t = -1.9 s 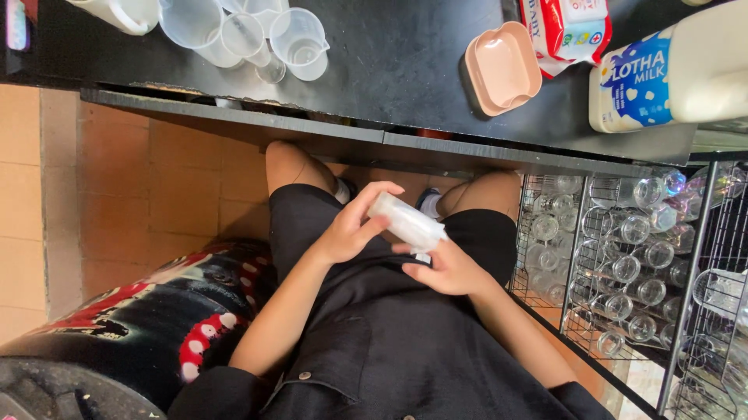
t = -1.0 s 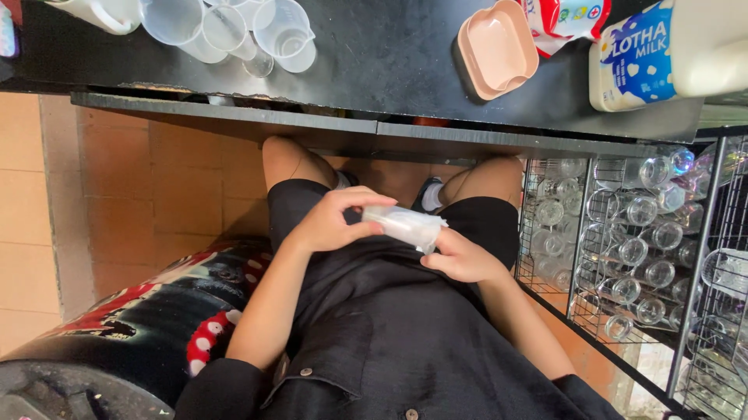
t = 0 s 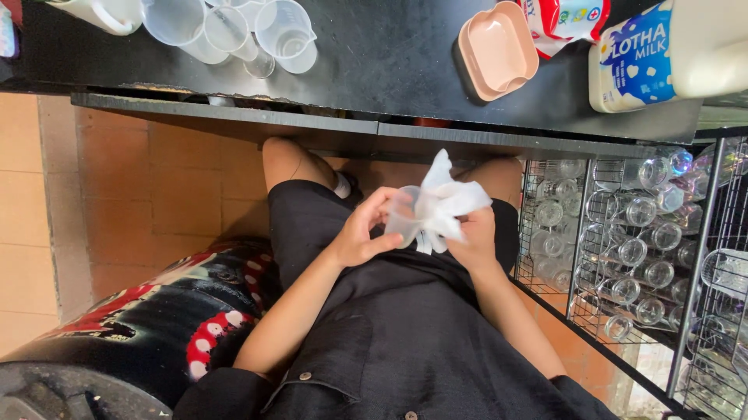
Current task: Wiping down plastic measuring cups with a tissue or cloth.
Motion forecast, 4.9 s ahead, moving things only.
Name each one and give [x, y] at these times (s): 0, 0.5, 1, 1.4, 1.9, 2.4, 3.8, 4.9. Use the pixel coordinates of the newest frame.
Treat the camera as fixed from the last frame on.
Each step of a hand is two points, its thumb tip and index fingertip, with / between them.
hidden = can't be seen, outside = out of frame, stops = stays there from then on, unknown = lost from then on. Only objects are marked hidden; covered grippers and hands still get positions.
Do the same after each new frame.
small clear plastic measuring cup: [404, 217] [387, 206] [406, 199] [405, 206] [396, 209] [397, 201] [402, 184] [394, 189]
white wipe tissue: [445, 204] [436, 213] [455, 195] [431, 213] [415, 200] [412, 190] [427, 188] [430, 184]
left hand: [405, 235]/[409, 201] [401, 221]/[402, 196] [421, 215]/[420, 188] [387, 209]/[403, 171] [410, 208]/[402, 210] [393, 183]/[393, 202] [400, 188]/[400, 187] [393, 188]/[389, 165]
right hand: [428, 215]/[434, 200] [416, 215]/[421, 204] [434, 198]/[438, 186] [424, 237]/[419, 194] [394, 228]/[391, 209] [400, 206]/[402, 188] [405, 196]/[413, 176] [414, 192]/[422, 171]

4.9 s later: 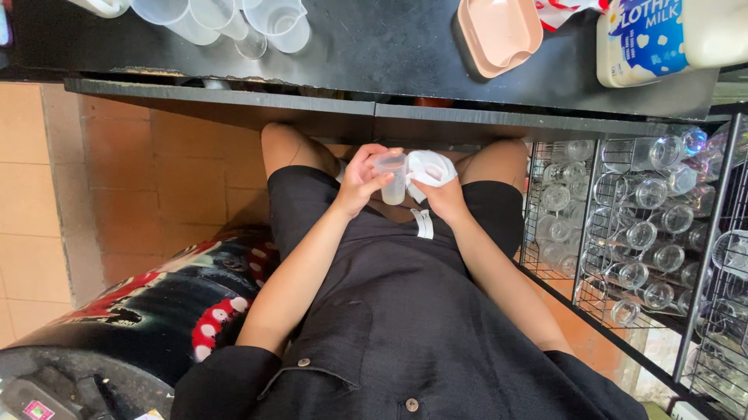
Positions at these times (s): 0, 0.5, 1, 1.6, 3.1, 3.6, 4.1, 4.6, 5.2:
small clear plastic measuring cup: [392, 176] [378, 173] [388, 180] [385, 168] [402, 168] [403, 172] [399, 176] [383, 157] [397, 168]
white wipe tissue: [429, 170] [428, 168] [422, 174] [423, 162] [417, 165] [422, 165] [424, 171] [409, 178] [449, 160]
left hand: [390, 174]/[386, 152] [371, 161]/[376, 144] [393, 175]/[392, 154] [378, 159]/[397, 157] [394, 176]/[396, 153] [394, 177]/[398, 153] [413, 194]/[405, 159] [396, 173]/[388, 140] [410, 184]/[403, 150]
right hand: [413, 178]/[421, 157] [423, 166]/[416, 162] [405, 181]/[406, 171] [413, 175]/[420, 160] [417, 177]/[418, 180] [421, 171]/[411, 169] [419, 170]/[412, 164] [412, 180]/[401, 177] [435, 168]/[437, 153]

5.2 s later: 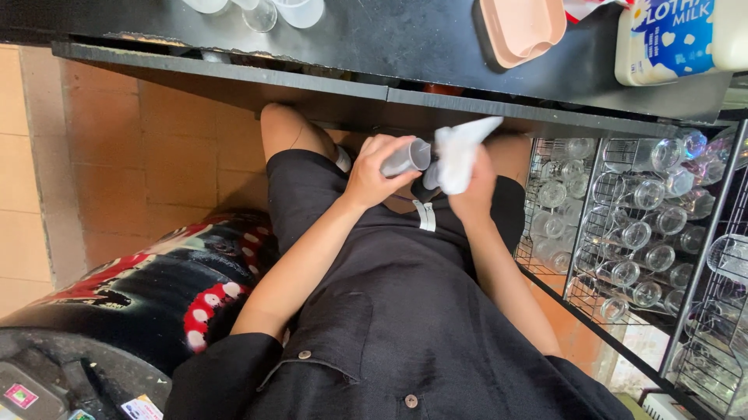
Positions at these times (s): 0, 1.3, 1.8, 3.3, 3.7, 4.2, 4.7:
small clear plastic measuring cup: [406, 157] [407, 173] [409, 169] [409, 163] [415, 140] [425, 172] [351, 104]
white wipe tissue: [459, 153] [438, 173] [439, 167] [443, 170] [449, 162] [454, 167] [441, 163]
left hand: [417, 175]/[413, 139] [394, 145]/[408, 160] [393, 147]/[406, 160] [399, 175]/[400, 147] [410, 167]/[400, 152] [436, 193]/[420, 157] [369, 130]/[345, 95]
right hand: [444, 160]/[447, 145] [442, 184]/[413, 183] [431, 178]/[430, 164] [424, 179]/[423, 177] [428, 181]/[418, 160] [477, 174]/[442, 141] [466, 166]/[435, 142]

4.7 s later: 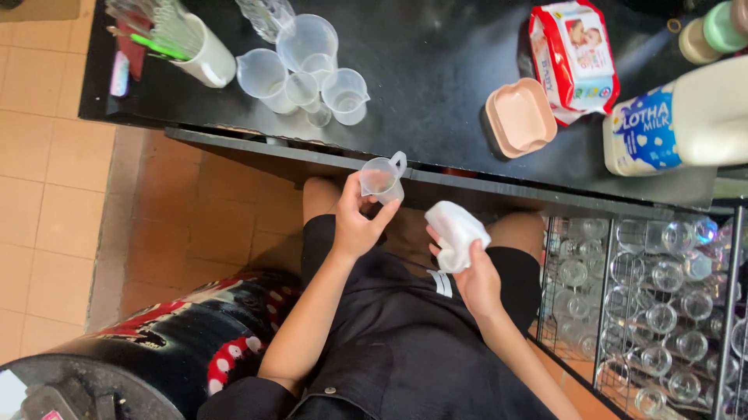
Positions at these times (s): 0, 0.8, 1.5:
small clear plastic measuring cup: [382, 181] [424, 135] [427, 117]
left hand: [396, 201]/[379, 173] [426, 156]/[412, 123] [427, 140]/[403, 102]

